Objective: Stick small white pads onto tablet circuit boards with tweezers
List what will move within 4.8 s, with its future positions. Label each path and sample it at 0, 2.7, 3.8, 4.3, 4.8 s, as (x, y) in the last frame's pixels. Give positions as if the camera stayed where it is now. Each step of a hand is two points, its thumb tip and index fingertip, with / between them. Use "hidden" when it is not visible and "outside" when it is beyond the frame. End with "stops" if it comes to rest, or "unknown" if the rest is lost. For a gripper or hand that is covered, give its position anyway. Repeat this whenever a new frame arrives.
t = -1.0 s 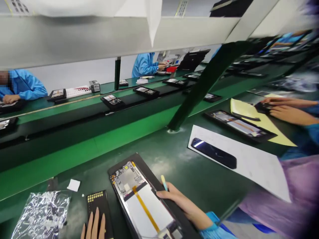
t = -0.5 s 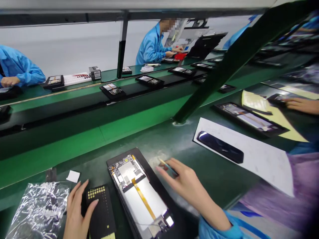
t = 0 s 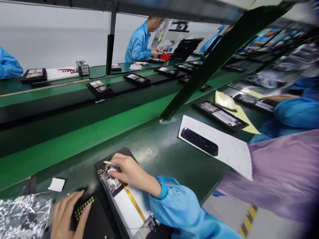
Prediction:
light blue tweezers: (113, 164) (107, 166) outside outside outside
clear plastic parts bag: (24, 216) outside outside outside outside
left hand: (86, 207)/(85, 193) outside outside outside outside
right hand: (110, 172)/(107, 169) (102, 172)/(104, 175) outside outside outside

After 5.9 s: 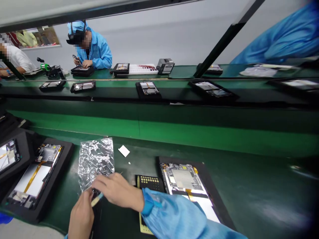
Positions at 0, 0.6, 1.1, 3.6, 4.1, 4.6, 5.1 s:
light blue tweezers: (98, 199) (100, 197) (101, 181) (267, 177) (179, 162) (172, 160) (173, 159)
clear plastic parts bag: (96, 165) (95, 165) (97, 163) (122, 155) stops
left hand: (87, 197)/(94, 192) (83, 185)/(91, 179) (93, 180)/(95, 178) unknown
right hand: (101, 185)/(94, 185) (105, 188)/(104, 189) (105, 188)/(99, 172) (243, 163)/(220, 170) (175, 162)/(171, 162) (170, 169)/(165, 164) (170, 169)/(166, 164)

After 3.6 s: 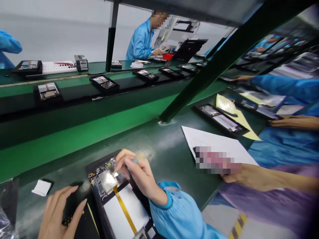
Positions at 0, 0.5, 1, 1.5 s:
light blue tweezers: (135, 161) (99, 167) (98, 166) (98, 164)
right hand: (121, 157)/(113, 171) (97, 170)/(93, 173) (96, 178)/(92, 175) (96, 179)/(92, 176)

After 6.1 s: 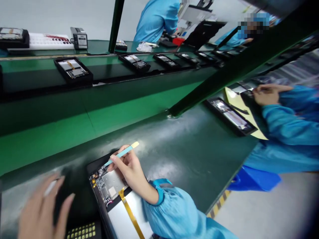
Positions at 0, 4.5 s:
light blue tweezers: (121, 154) (131, 177)
black and yellow adhesive pad sheet: (84, 232) outside
left hand: (68, 194)/(62, 177) (61, 233)/(62, 212)
right hand: (111, 155)/(118, 154) (112, 186)/(120, 182)

